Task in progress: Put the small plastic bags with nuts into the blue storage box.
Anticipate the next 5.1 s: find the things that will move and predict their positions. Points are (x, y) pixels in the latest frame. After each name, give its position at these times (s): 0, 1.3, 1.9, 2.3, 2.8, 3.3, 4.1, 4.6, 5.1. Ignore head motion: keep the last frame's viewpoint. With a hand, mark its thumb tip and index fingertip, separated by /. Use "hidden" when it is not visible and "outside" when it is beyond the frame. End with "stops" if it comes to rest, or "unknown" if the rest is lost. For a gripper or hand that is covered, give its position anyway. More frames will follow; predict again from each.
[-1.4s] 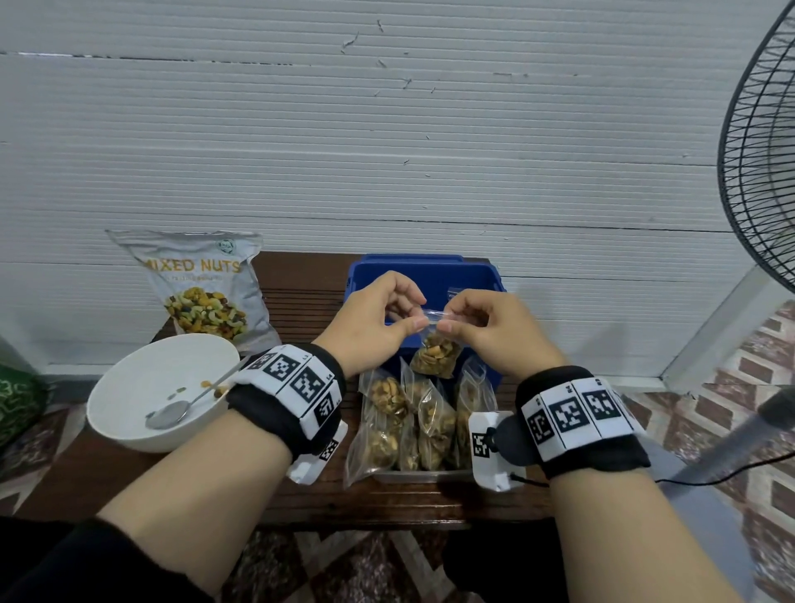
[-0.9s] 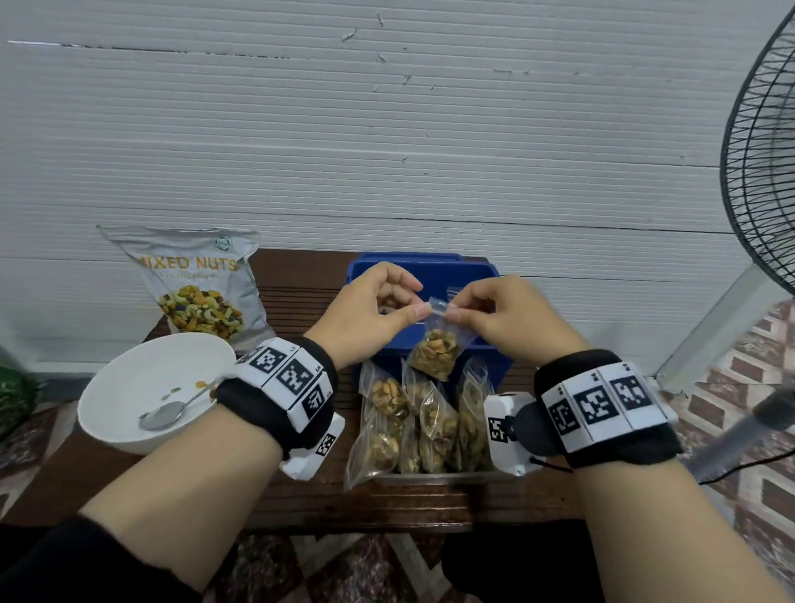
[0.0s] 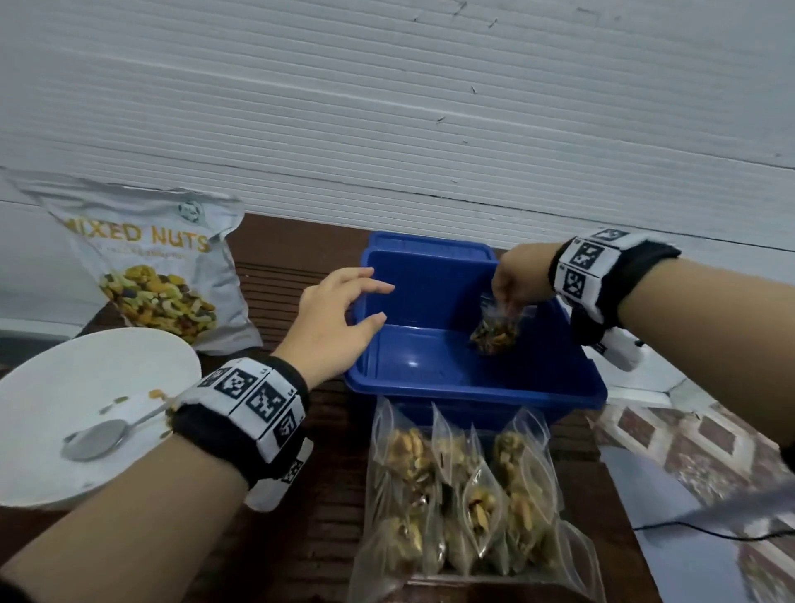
small plastic bag of nuts: (497, 326) (538, 360) (538, 360) (538, 360) (538, 360) (538, 360) (538, 360) (538, 360) hidden
small plastic bag of nuts: (481, 507) (481, 507) (489, 525) (491, 470) (488, 443) (495, 449) (505, 455) (663, 329) (509, 336)
left hand: (382, 315)/(394, 288) (468, 420)/(521, 438) (495, 491)/(508, 496) (480, 411)/(504, 422) (480, 393)/(482, 419) (501, 407)/(504, 414) (493, 394)/(508, 376) (355, 293)/(356, 282) (371, 300)/(369, 264)
right hand: (510, 308)/(500, 313) (508, 415)/(519, 414) (542, 425)/(538, 445) (528, 462)/(533, 456) (518, 411)/(536, 424) (511, 415)/(521, 427) (509, 404)/(519, 423) (681, 261)/(685, 272) (526, 313)/(525, 313)

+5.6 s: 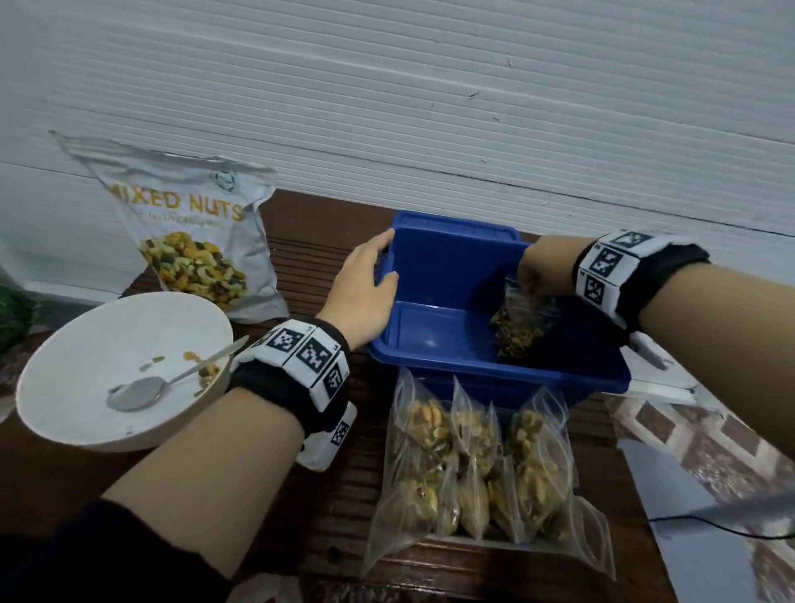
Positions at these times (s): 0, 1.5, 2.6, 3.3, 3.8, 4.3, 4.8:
small plastic bag of nuts: (520, 323) (590, 375) (590, 375) (590, 375) (590, 375) (590, 375) hidden
small plastic bag of nuts: (542, 479) (546, 504) (516, 433) (535, 441) (537, 457) (635, 403) (557, 328)
left hand: (392, 272)/(394, 232) (476, 358)/(489, 328) (507, 384)/(510, 399) (519, 389)/(521, 389) (518, 394)/(521, 403) (427, 299)/(433, 308) (415, 298)/(412, 262)
right hand: (533, 300)/(533, 299) (554, 476)/(603, 526) (543, 402)/(549, 409) (535, 394)/(545, 415) (541, 406)/(524, 406) (651, 340)/(633, 347) (567, 305)/(561, 306)

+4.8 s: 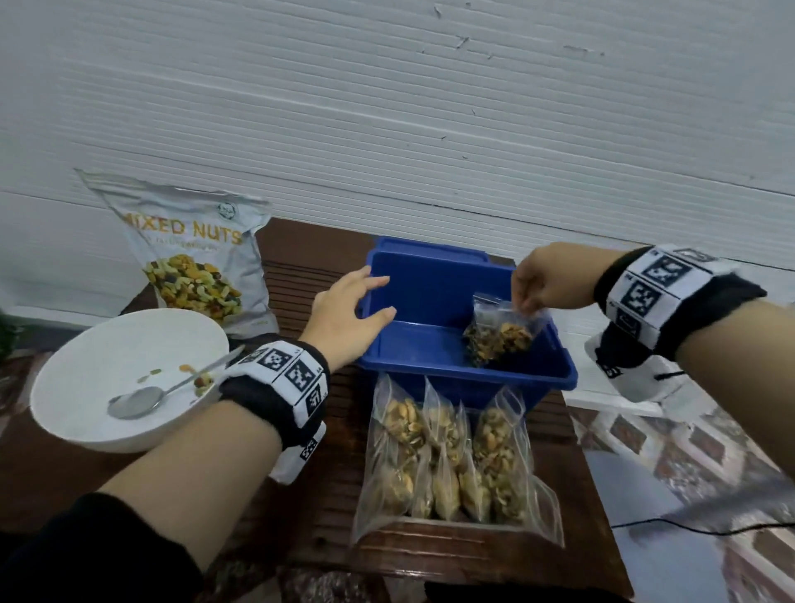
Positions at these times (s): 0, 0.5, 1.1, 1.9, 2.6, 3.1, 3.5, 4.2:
small plastic bag of nuts: (509, 331) (488, 341) (494, 341) (508, 347) stops
small plastic bag of nuts: (497, 429) (497, 429) (497, 429) (496, 447) (485, 407) (477, 403) stops
left hand: (393, 310)/(389, 279) (388, 309)/(390, 279) (387, 298)/(384, 272) (459, 375)/(467, 362) (478, 386)/(481, 395) (476, 386)/(477, 393) (483, 388)/(486, 396) (473, 382)/(477, 397)
right hand: (521, 313)/(517, 314) (498, 323)/(490, 327) (485, 320)/(488, 318) (492, 429)/(510, 429) (526, 398)/(534, 387) (513, 385)/(535, 379) (496, 391)/(512, 372) (494, 388)/(502, 358)

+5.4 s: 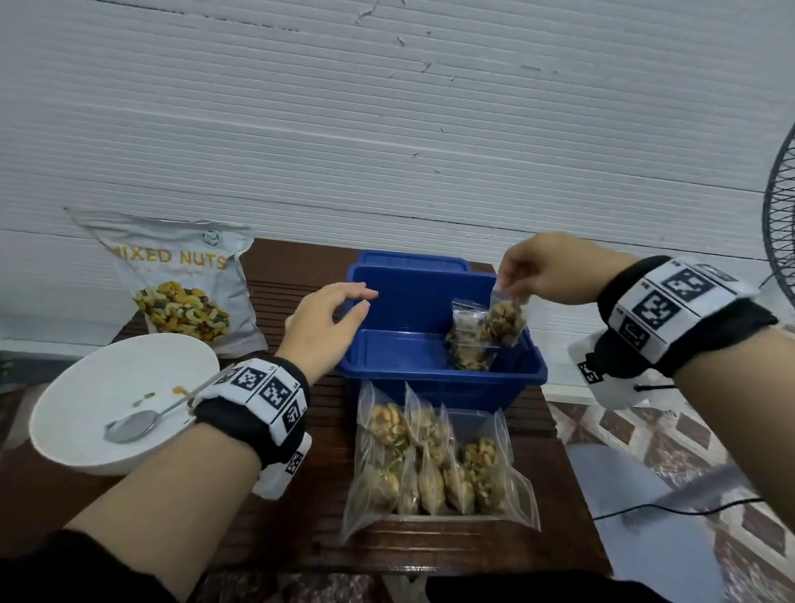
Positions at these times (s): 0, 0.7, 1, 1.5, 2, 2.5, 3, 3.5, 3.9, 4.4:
small plastic bag of nuts: (503, 318) (470, 353) (476, 354) hidden hidden hidden hidden hidden hidden hidden
small plastic bag of nuts: (422, 420) (422, 420) (422, 420) (422, 420) (425, 418) (442, 401) (440, 401) (444, 407) (440, 413) (488, 352)
left hand: (369, 304)/(383, 297) (371, 311)/(382, 298) (376, 309)/(381, 298) (403, 395)/(430, 395) (427, 393)/(428, 399) (425, 381)/(428, 378) (427, 376)/(427, 380) (436, 380)/(440, 383) (435, 379)/(441, 368) (391, 327)/(393, 323)
right hand: (506, 293)/(498, 294) (478, 337)/(471, 350) (477, 342)/(466, 351) (428, 374)/(427, 367) (425, 436)/(435, 408) (462, 382)/(463, 391) (461, 384)/(464, 392) (454, 381)/(460, 394) (452, 385)/(451, 395) (503, 329)/(503, 336)

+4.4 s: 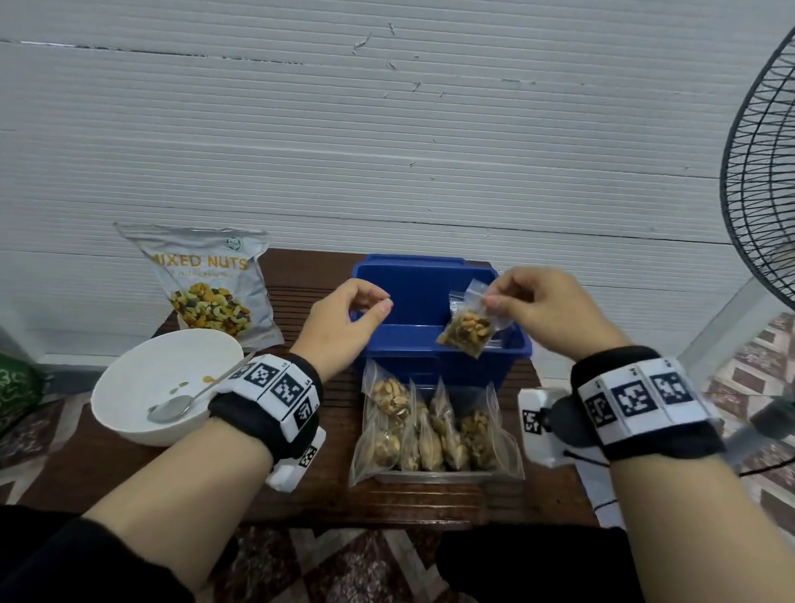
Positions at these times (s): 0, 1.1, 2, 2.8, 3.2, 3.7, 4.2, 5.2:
small plastic bag of nuts: (389, 394) (389, 394) (395, 386) (418, 356) (415, 358) (420, 364) (418, 366) (418, 312)
left hand: (387, 306)/(389, 303) (371, 313)/(376, 308) (403, 374)/(393, 371) (409, 336)/(403, 321) (416, 339)/(409, 321) (414, 333)/(403, 315) (407, 320)/(394, 302) (363, 296)/(355, 264)
right hand: (482, 302)/(483, 308) (472, 317)/(467, 315) (409, 361)/(398, 345) (439, 338)/(454, 316) (429, 338)/(449, 313) (424, 339)/(439, 318) (424, 341)/(421, 346) (425, 288)/(417, 296)

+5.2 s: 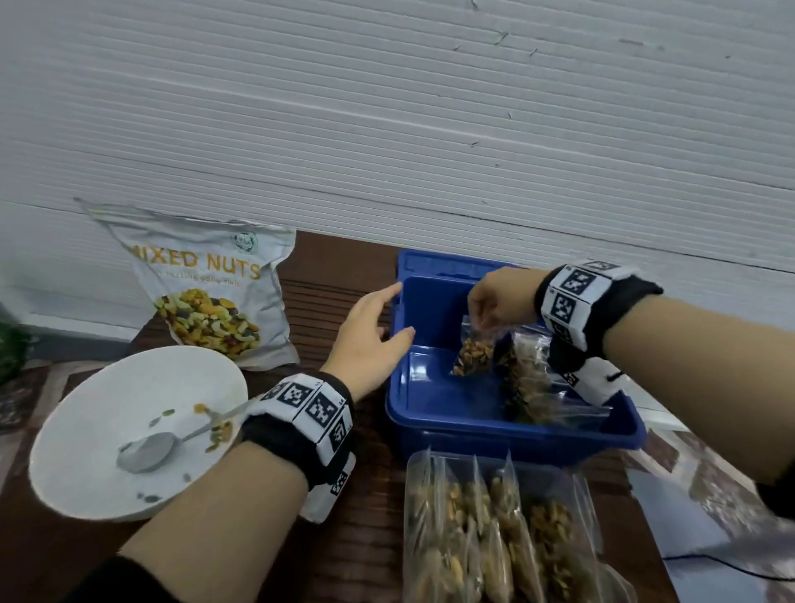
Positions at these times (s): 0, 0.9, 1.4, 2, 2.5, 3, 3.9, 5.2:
small plastic bag of nuts: (431, 574) (431, 574) (431, 574) (428, 548) (479, 458) (473, 458) (464, 456) (468, 350)
left hand: (413, 329)/(403, 282) (420, 322)/(397, 282) (422, 377)/(379, 334) (426, 415)/(396, 377) (464, 460)/(458, 463) (462, 454)/(462, 455) (459, 445)/(464, 448) (406, 328)/(397, 295)
right hand: (489, 321)/(476, 329) (492, 308)/(486, 301) (471, 507)/(450, 490) (436, 549)/(438, 559) (516, 446)/(509, 450) (513, 448)/(512, 448) (495, 455)/(480, 450) (498, 332)/(481, 343)

